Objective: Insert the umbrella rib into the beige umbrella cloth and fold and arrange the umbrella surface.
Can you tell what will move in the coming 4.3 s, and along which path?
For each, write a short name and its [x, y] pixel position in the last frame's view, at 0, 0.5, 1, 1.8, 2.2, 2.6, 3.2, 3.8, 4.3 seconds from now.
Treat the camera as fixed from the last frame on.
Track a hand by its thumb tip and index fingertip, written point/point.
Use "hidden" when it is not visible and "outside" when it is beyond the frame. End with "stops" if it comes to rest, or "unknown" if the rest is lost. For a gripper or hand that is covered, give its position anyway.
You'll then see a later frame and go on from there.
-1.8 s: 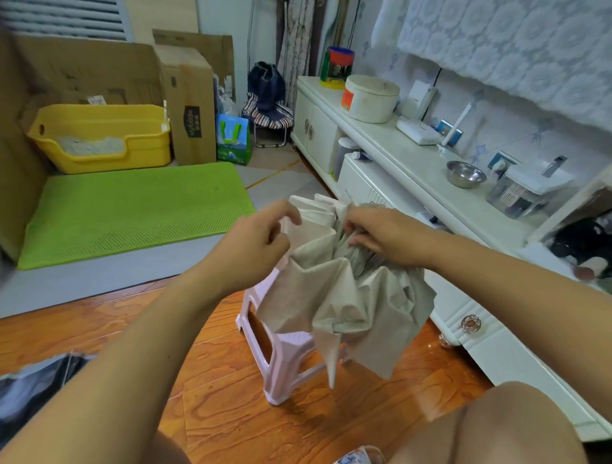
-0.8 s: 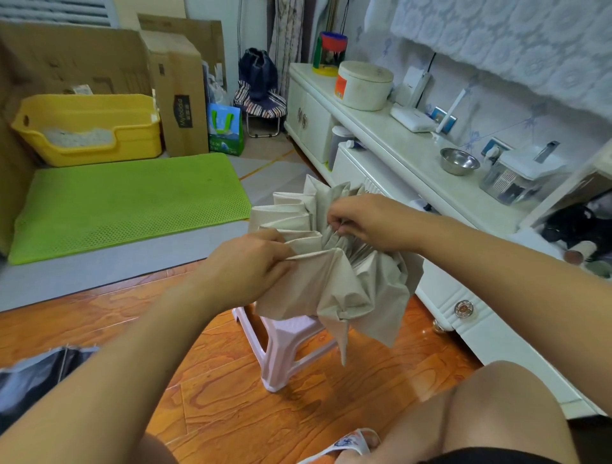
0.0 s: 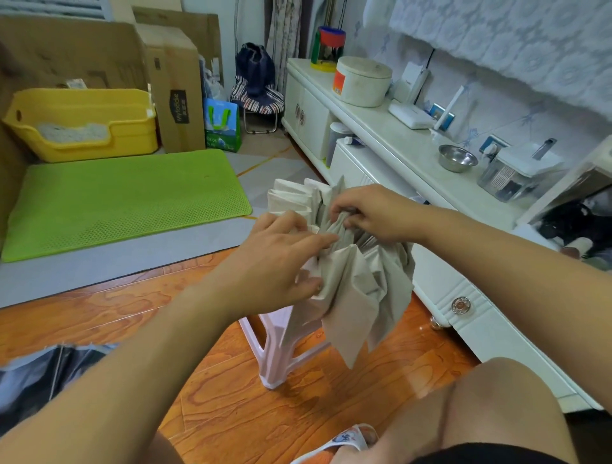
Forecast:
beige folding umbrella: [344, 260] [340, 262] [340, 256] [336, 255] [353, 259] [347, 263] [340, 258] [326, 266] [327, 262]
left hand: [316, 282]/[328, 241] [295, 279]/[293, 283] [298, 277]/[298, 249] [277, 289]/[263, 279] [311, 232]/[291, 197] [320, 217]/[313, 219] [268, 261]/[268, 271] [286, 240]/[289, 206] [270, 233]/[269, 231]
right hand: [348, 225]/[334, 223] [358, 221]/[345, 219] [353, 218]/[341, 217] [354, 214]/[340, 213] [352, 203]/[349, 208] [330, 229]/[317, 199] [339, 213]/[347, 224] [319, 233]/[308, 216] [313, 226]/[325, 222]

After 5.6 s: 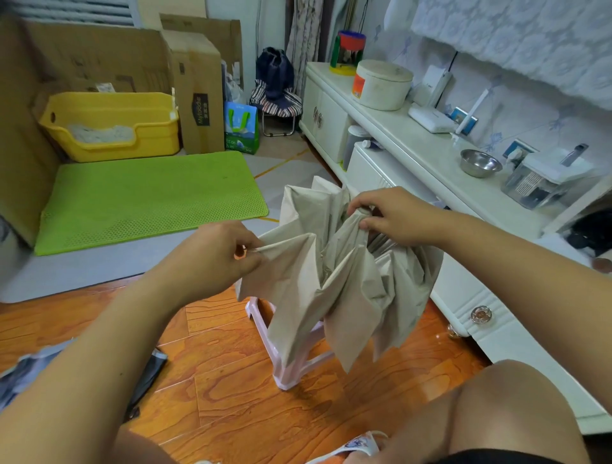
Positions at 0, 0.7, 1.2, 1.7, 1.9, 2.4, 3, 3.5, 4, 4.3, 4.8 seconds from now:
beige folding umbrella: [346, 266] [345, 267] [343, 267] [342, 267] [345, 264] [355, 259] [363, 263] [354, 265] stops
left hand: [263, 252]/[267, 253] [270, 259]/[273, 257] [251, 238]/[255, 240] [253, 237]/[259, 241] [267, 241]/[273, 225] [278, 229]/[284, 221] [338, 259]/[333, 229] [333, 249]/[322, 232] [299, 244]/[303, 227] [301, 254]/[300, 224] [291, 252]/[282, 240]
right hand: [360, 223]/[347, 215] [354, 225]/[342, 217] [352, 225]/[341, 217] [352, 225]/[340, 217] [354, 224]/[343, 216] [362, 215]/[352, 208] [364, 220]/[356, 210] [341, 243]/[347, 239] [352, 218]/[340, 226] [359, 223]/[344, 230] [369, 218]/[351, 225]

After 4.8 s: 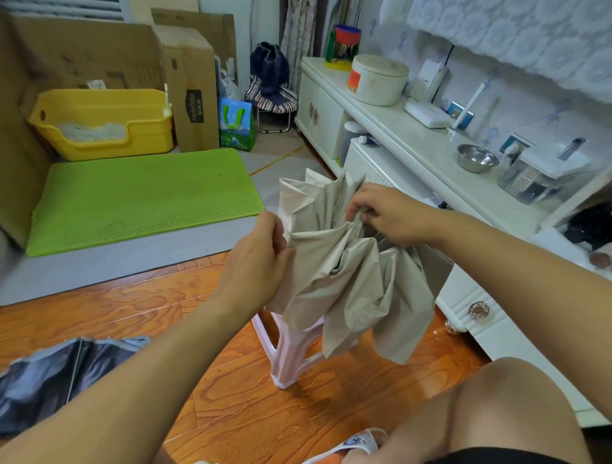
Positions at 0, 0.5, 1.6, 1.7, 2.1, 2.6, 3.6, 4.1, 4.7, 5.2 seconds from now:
beige folding umbrella: [352, 260] [352, 259] [347, 258] [347, 259] [345, 258] [344, 259] [346, 269] [345, 265] [347, 271] [345, 271]
left hand: [286, 251]/[277, 239] [282, 252]/[290, 226] [275, 245]/[290, 243] [273, 243]/[287, 241] [278, 255]/[290, 244] [279, 250]/[282, 251] [327, 252]/[328, 230] [306, 216]/[304, 214] [287, 240]/[294, 230] [282, 254]/[275, 262]
right hand: [365, 215]/[348, 223] [368, 215]/[351, 221] [361, 216]/[341, 224] [361, 215]/[342, 224] [363, 215]/[342, 222] [362, 215]/[343, 223] [324, 235]/[336, 235] [347, 232]/[359, 247] [355, 228]/[346, 239] [356, 224]/[345, 229]

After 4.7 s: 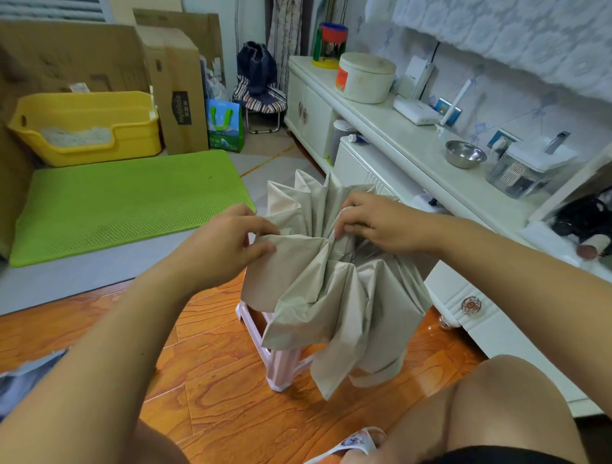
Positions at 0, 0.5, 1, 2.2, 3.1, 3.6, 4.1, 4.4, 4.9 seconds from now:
left hand: [274, 244]/[281, 233] [269, 258]/[262, 266] [257, 251]/[253, 254] [307, 269]/[315, 245] [290, 263]/[301, 241] [288, 264]/[288, 264] [287, 266]/[279, 267] [267, 266]/[267, 264] [262, 264]/[275, 254]
right hand: [344, 229]/[335, 240] [345, 225]/[334, 230] [344, 221]/[333, 225] [312, 213]/[319, 216] [314, 243]/[323, 251] [338, 219]/[328, 220] [335, 216]/[325, 219] stops

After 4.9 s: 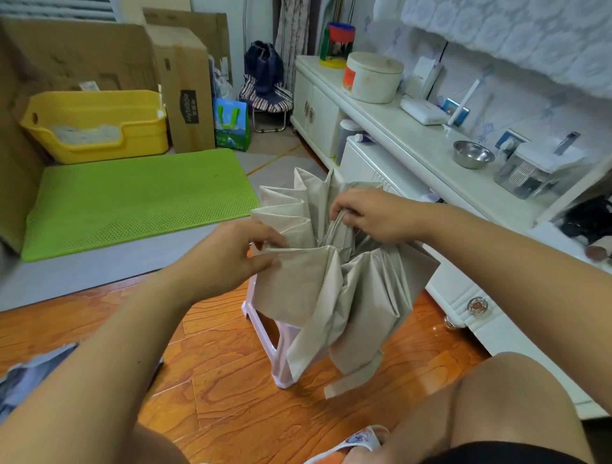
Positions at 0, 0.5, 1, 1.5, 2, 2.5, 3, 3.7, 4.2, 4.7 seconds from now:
beige folding umbrella: [339, 266] [342, 263] [337, 266] [330, 268] [325, 267] [332, 264] [340, 264] [337, 264] [339, 264] [340, 260]
left hand: [273, 260]/[287, 250] [258, 252]/[267, 249] [264, 229]/[267, 204] [312, 249]/[304, 245] [285, 218]/[280, 240] [306, 276]/[303, 259] [307, 248]/[310, 251] [281, 228]/[302, 222] [311, 254]/[299, 252] [286, 255]/[281, 255]
right hand: [344, 213]/[333, 215] [349, 212]/[339, 214] [340, 210]/[331, 211] [308, 248]/[318, 243] [343, 254]/[346, 263] [343, 224]/[332, 230] [350, 212]/[337, 214] [338, 236]/[322, 217] [327, 217]/[324, 205] [338, 210]/[331, 205]

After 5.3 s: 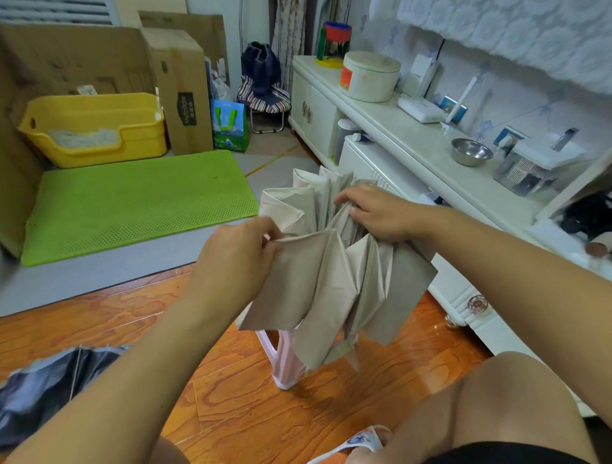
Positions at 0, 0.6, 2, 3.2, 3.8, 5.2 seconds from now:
beige folding umbrella: [339, 260] [341, 259] [341, 250] [348, 252] [353, 260] [364, 261]
left hand: [276, 240]/[276, 235] [331, 290]/[334, 237] [350, 304]/[351, 248] [294, 238]/[301, 224] [283, 204]/[275, 189] [321, 260]/[306, 185]
right hand: [350, 208]/[336, 204] [337, 204]/[329, 203] [345, 200]/[337, 200] [358, 210]/[350, 204] [371, 222]/[362, 213] [370, 222]/[352, 223]

